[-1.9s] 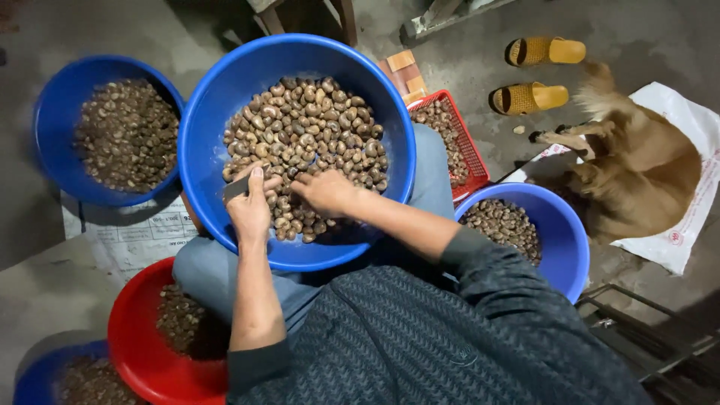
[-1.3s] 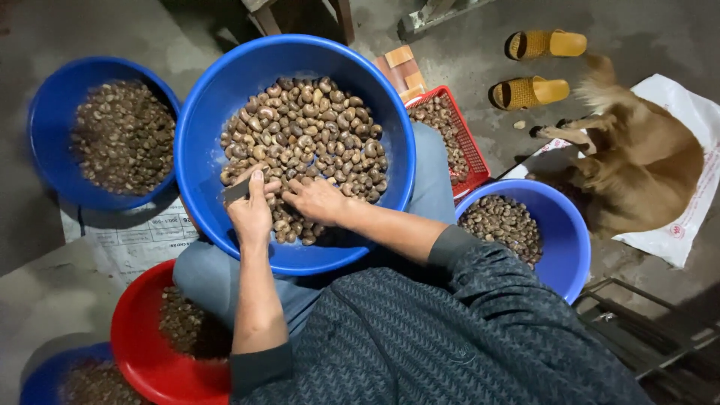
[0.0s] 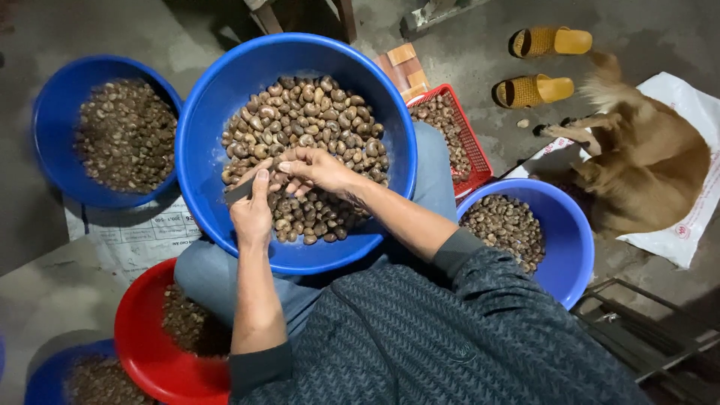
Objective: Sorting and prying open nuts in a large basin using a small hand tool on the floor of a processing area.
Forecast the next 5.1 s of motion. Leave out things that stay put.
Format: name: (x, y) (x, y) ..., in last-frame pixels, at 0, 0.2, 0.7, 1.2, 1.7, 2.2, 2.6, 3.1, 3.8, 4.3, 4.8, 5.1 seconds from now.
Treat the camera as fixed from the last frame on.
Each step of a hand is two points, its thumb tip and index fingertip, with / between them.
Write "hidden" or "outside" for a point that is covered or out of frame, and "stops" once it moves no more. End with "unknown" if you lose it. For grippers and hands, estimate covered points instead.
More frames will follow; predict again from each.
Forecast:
left hand: (261, 171)/(265, 162) (259, 170)/(264, 162) (257, 171)/(261, 161) (259, 171)/(262, 161) (264, 179)/(264, 170) (266, 181)/(269, 171) (267, 173)/(269, 165) (267, 173)/(269, 163) (255, 172)/(261, 164) (263, 173)/(268, 166) (257, 179)/(263, 169) (250, 181)/(249, 168)
right hand: (284, 167)/(280, 161) (284, 165)/(277, 157) (285, 163)/(276, 159) (287, 163)/(278, 160) (284, 170)/(275, 164) (282, 174)/(272, 158) (282, 170)/(274, 157) (285, 166)/(274, 160) (367, 137)/(366, 124) (494, 198)/(501, 206) (455, 120)/(459, 102) (301, 166)/(281, 150)

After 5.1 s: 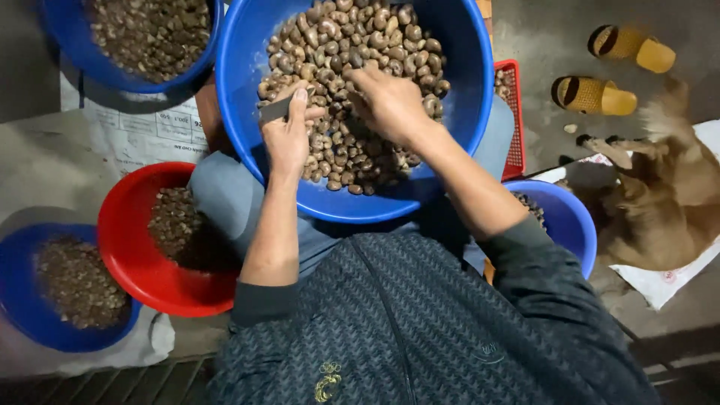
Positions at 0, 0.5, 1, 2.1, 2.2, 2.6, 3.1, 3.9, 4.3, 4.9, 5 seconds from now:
left hand: (301, 99)/(302, 84) (305, 93)/(310, 82) (315, 92)/(323, 81) (312, 91)/(317, 81) (316, 92)/(322, 83) (321, 93)/(328, 85) (319, 94)/(326, 85) (308, 99)/(310, 86) (305, 99)/(310, 89) (299, 93)/(299, 78) (297, 94)/(295, 78)
right hand: (362, 98)/(349, 73) (342, 102)/(348, 89) (339, 92)/(331, 84) (339, 100)/(334, 87) (337, 101)/(335, 86) (338, 99)/(338, 83) (334, 101)/(336, 77) (393, 50)/(389, 43) (541, 128)/(543, 125) (535, 209)/(549, 209) (547, 191)/(571, 191)

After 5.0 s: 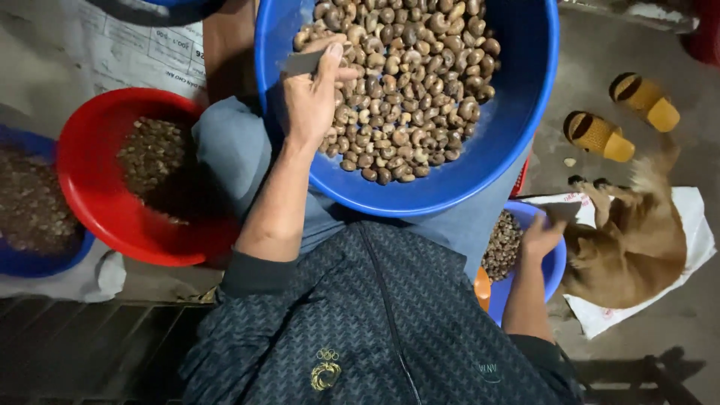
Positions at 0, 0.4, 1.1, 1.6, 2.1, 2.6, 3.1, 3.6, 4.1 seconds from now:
small flat metal blade: (303, 63) (293, 66) (320, 67) (325, 70) (329, 75) (331, 73) (323, 62) (321, 68) (317, 70)
left hand: (337, 56)/(339, 37) (325, 53)/(326, 36) (350, 61)/(357, 50) (362, 59)/(372, 51) (366, 64)/(375, 56) (369, 66)/(379, 55) (366, 61)/(374, 53) stops
right hand: (540, 214)/(562, 219) (400, 97)/(390, 74) (370, 78)/(365, 61) (375, 70)/(376, 42) (377, 73)/(378, 47) (371, 76)/(375, 48) (370, 74)/(376, 44) (378, 65)/(370, 51) (385, 62)/(368, 50)

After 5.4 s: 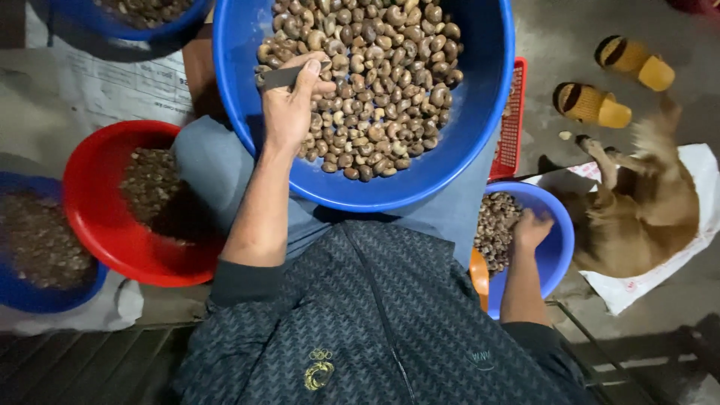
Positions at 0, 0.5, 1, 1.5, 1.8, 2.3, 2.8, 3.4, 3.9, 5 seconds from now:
small flat metal blade: (280, 78) (278, 81) (281, 81) (294, 86) (293, 84) (291, 89) (296, 88) stops
brown cashew nut: hidden hidden hidden (342, 78) (342, 70) (342, 73) (345, 83) (347, 83) (347, 85) (376, 83)
left hand: (312, 71)/(316, 54) (310, 71)/(311, 55) (311, 73)/(315, 59) (328, 77)/(337, 67) (330, 77)/(335, 62) (329, 80)/(333, 65) (334, 82)/(340, 71) (336, 85)/(342, 76) (335, 85)/(342, 76) (330, 83)/(335, 71)
right hand: (529, 208)/(540, 211) (399, 84)/(390, 57) (350, 84)/(344, 62) (347, 81)/(339, 60) (354, 74)/(341, 65) (355, 74)/(339, 70) (349, 83)/(349, 75) (340, 90)/(348, 68) (341, 98)/(361, 59) (370, 89)/(383, 69)

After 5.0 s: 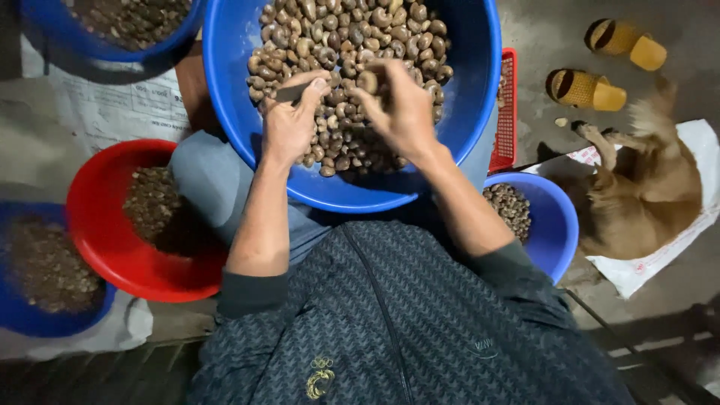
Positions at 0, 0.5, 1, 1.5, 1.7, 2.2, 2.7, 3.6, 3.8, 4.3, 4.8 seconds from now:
brown cashew nut: hidden hidden hidden hidden hidden (337, 76) (333, 76) (333, 87) (333, 92) (334, 75) (338, 76)
right hand: (361, 89)/(373, 67) (501, 178)/(510, 180) (538, 133)/(556, 120) (376, 71)/(364, 44) (372, 69)/(370, 54) (346, 72)/(339, 65) (343, 76)/(327, 57) (339, 88)/(333, 69) (338, 90)/(335, 75) (339, 88)/(341, 82) (339, 91)/(343, 82)

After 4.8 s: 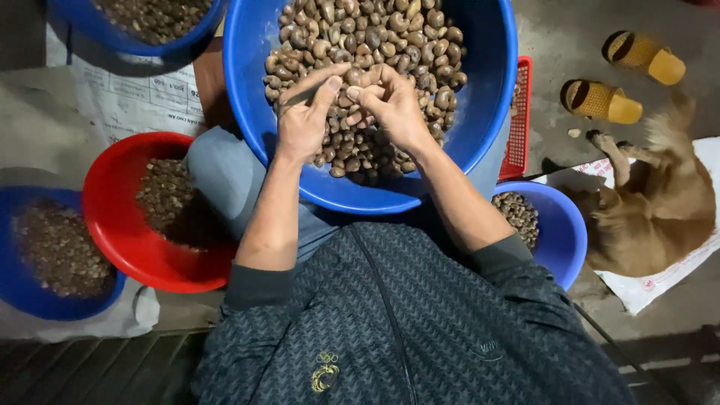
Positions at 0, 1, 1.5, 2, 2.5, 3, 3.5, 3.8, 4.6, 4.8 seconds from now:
left hand: (339, 85)/(344, 68) (329, 83)/(336, 69) (322, 79)/(326, 66) (325, 86)/(328, 71) (331, 88)/(338, 71) (336, 90)/(344, 77) (340, 91)/(345, 77) (341, 92)/(347, 77) (344, 95)/(350, 79) (342, 98)/(347, 81)
right hand: (355, 92)/(359, 84) (470, 102)/(476, 85) (524, 200)/(533, 200) (435, 87)/(423, 56) (393, 73)/(397, 65) (355, 91)/(348, 67) (352, 100)/(350, 75) (351, 99)/(352, 74) (353, 96)/(354, 92) (364, 86)/(355, 81)

